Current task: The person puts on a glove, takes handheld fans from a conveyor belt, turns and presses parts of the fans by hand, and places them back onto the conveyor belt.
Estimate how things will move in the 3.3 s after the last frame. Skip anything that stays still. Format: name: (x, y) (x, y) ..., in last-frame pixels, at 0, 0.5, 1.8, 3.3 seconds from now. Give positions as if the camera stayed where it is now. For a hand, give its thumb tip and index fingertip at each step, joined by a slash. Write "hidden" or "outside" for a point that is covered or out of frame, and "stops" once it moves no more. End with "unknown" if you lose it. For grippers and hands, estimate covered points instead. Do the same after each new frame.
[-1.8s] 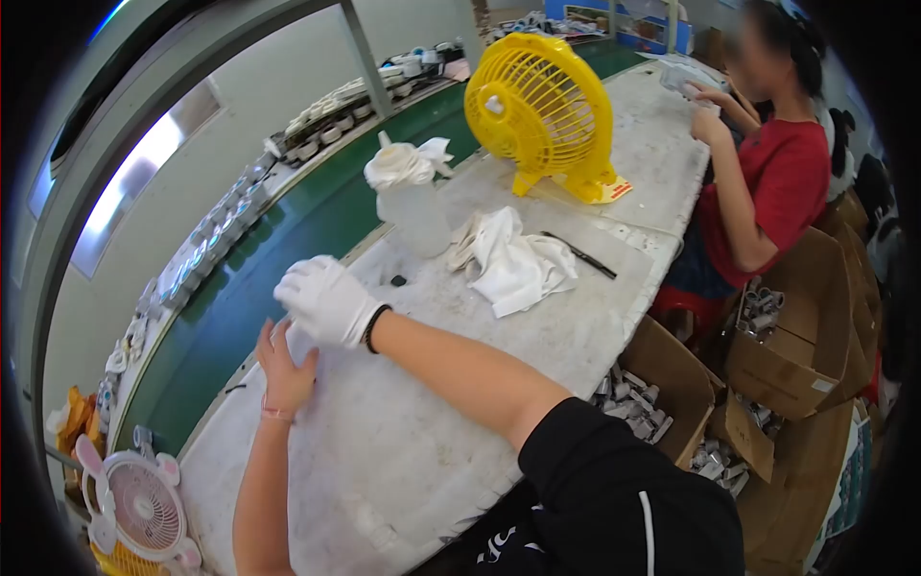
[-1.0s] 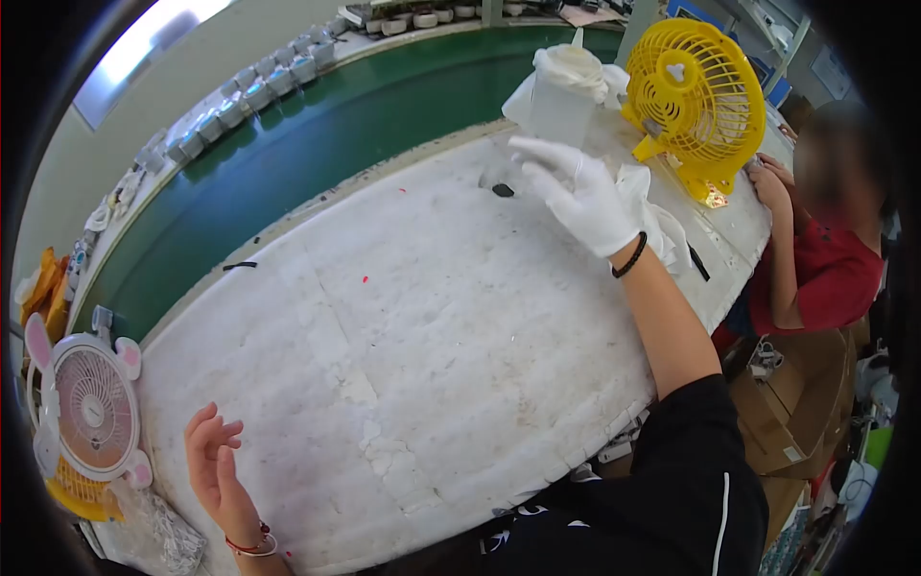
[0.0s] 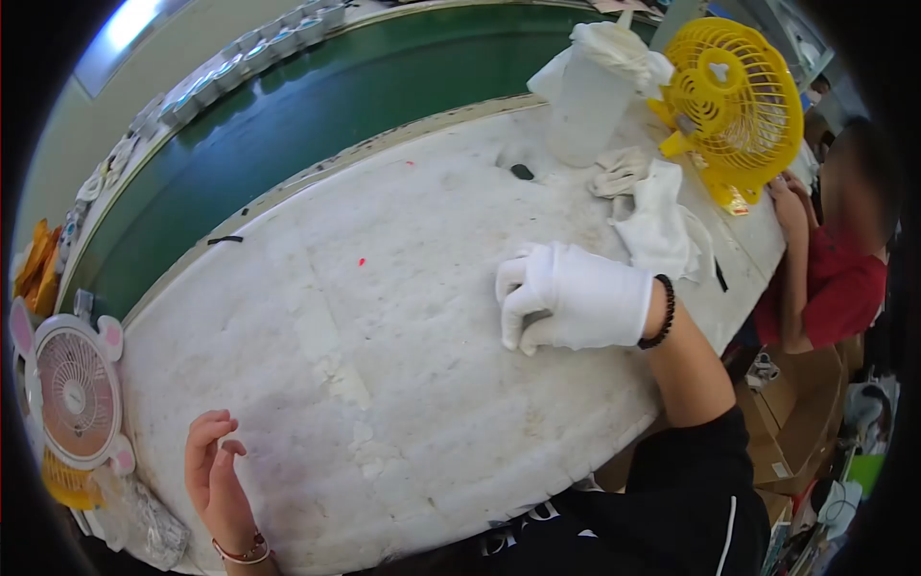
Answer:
left hand: (224, 452)/(223, 425) (217, 488)/(218, 460) (228, 473)/(233, 453) (229, 471)/(239, 458)
right hand: (532, 343)/(527, 340) (522, 278)/(515, 267) (518, 259)/(516, 240) (510, 223)/(529, 221)

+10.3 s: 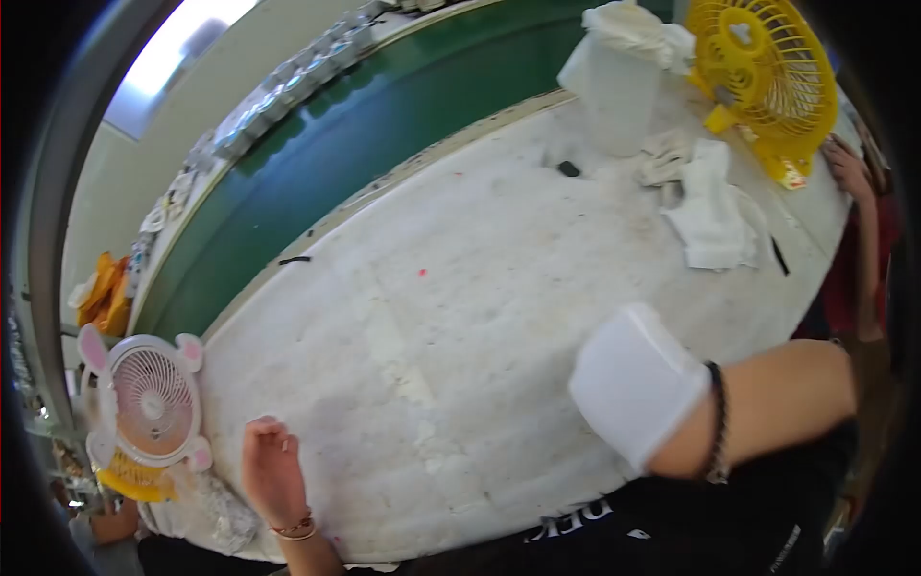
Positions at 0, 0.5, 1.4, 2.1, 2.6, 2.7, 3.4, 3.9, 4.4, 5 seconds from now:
right hand: (605, 409)/(609, 400) (644, 442)/(652, 429) (635, 443)/(653, 443) (507, 263)/(525, 253) stops

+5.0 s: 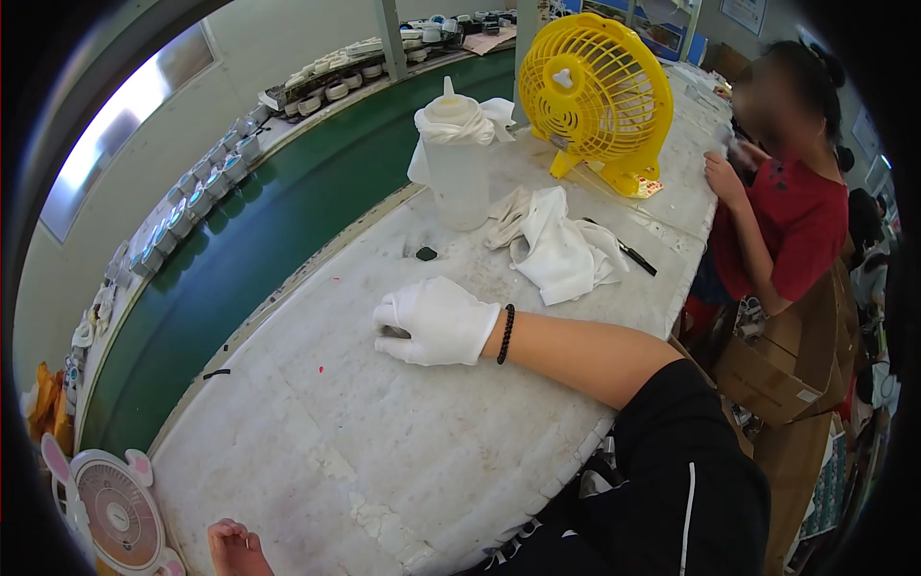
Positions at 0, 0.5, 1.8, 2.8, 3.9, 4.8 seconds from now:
left hand: (216, 537)/(225, 531) (184, 561)/(188, 551) unknown
right hand: (385, 346)/(396, 334) (383, 346)/(385, 338) stops

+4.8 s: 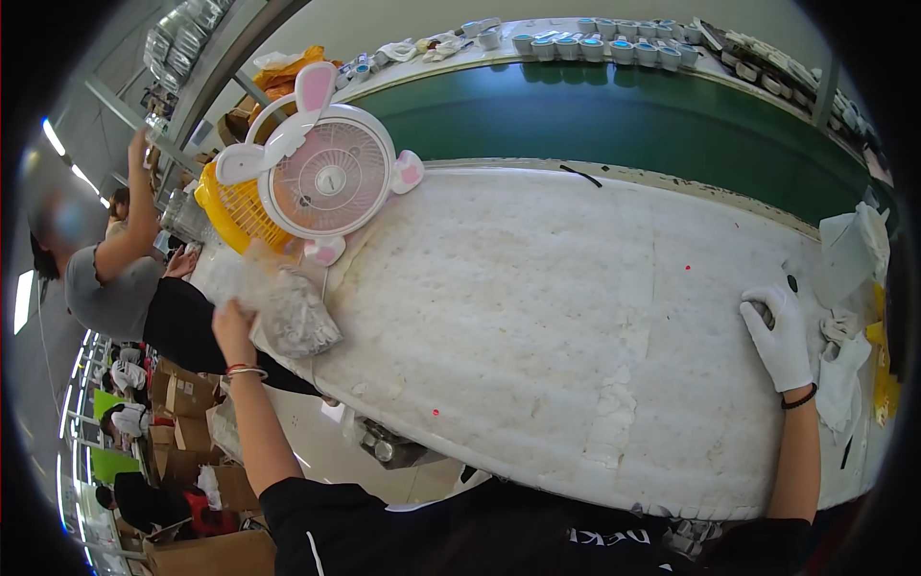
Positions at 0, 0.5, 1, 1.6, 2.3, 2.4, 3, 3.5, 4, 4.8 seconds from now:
clear plastic bag of small parts: (288, 310) (253, 306) (268, 302) (292, 291) stops
left hand: (232, 297)/(237, 300) (189, 289)/(196, 285) (325, 312)/(313, 303) (262, 228)/(241, 224) (230, 164)/(224, 164) (232, 172)/(227, 171) (226, 168)/(224, 166) (236, 136)/(232, 143) (278, 99)/(222, 84) (282, 98)/(264, 111)

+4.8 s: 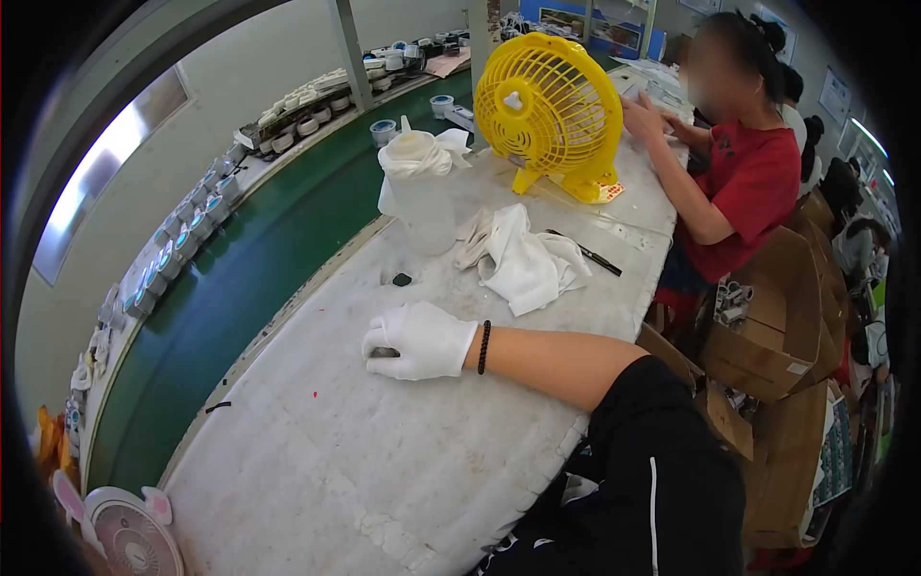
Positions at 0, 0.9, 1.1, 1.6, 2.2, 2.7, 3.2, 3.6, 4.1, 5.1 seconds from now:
white and blue handheld fan: (387, 140) (387, 140) (387, 140) (387, 140) (387, 140) (387, 140) (387, 140) (387, 140) (316, 191) (273, 329)
right hand: (376, 365)/(381, 358) (365, 372)/(367, 363) (365, 371)/(364, 365) (362, 373)/(364, 366) (366, 368)/(369, 360) (366, 368)/(369, 360) (367, 369)/(370, 360) (366, 367)/(365, 354) (330, 228)/(324, 197) (322, 327)/(303, 304)

